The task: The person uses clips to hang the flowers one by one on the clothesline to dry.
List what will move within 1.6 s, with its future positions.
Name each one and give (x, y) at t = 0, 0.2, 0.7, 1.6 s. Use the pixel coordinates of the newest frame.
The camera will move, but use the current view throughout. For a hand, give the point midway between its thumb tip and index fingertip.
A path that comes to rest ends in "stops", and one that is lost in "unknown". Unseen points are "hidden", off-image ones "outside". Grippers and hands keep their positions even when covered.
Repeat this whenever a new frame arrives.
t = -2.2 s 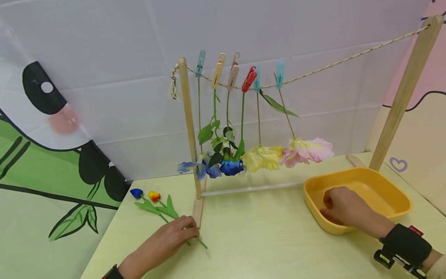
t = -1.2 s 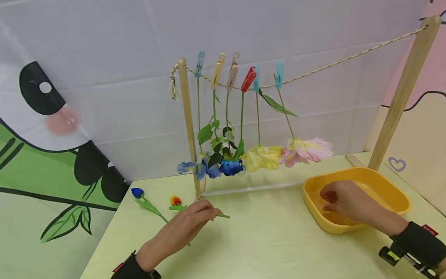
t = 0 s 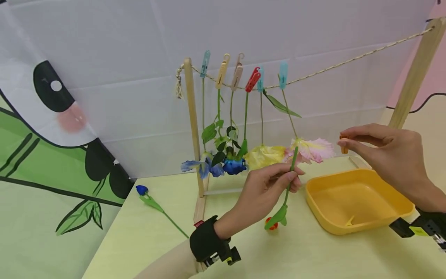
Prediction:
red-orange tulip with green stem: (286, 198) (297, 193) (310, 163) (308, 131)
orange clothes clip: (344, 145) (341, 131) (339, 97) (319, 60)
left hand: (291, 176) (302, 163) (310, 126) (308, 97)
right hand: (339, 140) (337, 125) (336, 84) (319, 43)

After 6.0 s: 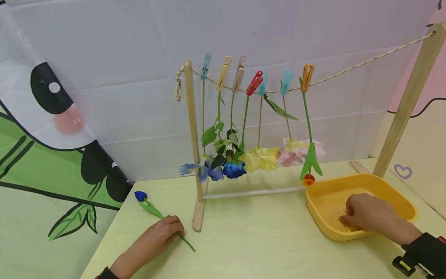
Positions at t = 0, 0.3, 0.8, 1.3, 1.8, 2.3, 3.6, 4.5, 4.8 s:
blue tulip with green stem: (164, 219) (174, 226) (188, 233) (186, 236) (193, 246) (217, 234) (312, 159) (326, 138) (326, 136)
yellow clothes clip: (347, 227) (347, 227) (347, 227) (345, 213) (339, 210) (335, 201) (345, 131) (330, 67) (327, 69)
left hand: (175, 234) (189, 241) (203, 245) (195, 243) (208, 252) (230, 235) (311, 144) (319, 117) (322, 117)
right hand: (338, 218) (333, 215) (328, 212) (329, 212) (324, 213) (320, 204) (337, 121) (327, 54) (323, 57)

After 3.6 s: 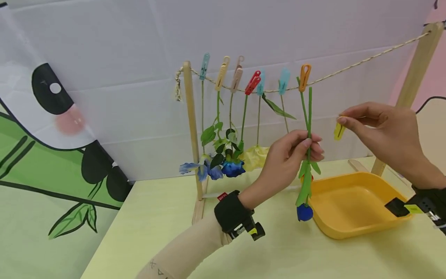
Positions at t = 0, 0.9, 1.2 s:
blue tulip with green stem: (309, 157) (324, 137) (324, 135)
yellow clothes clip: (340, 129) (326, 67) (323, 69)
left hand: (309, 143) (317, 116) (320, 116)
right hand: (334, 120) (324, 54) (320, 56)

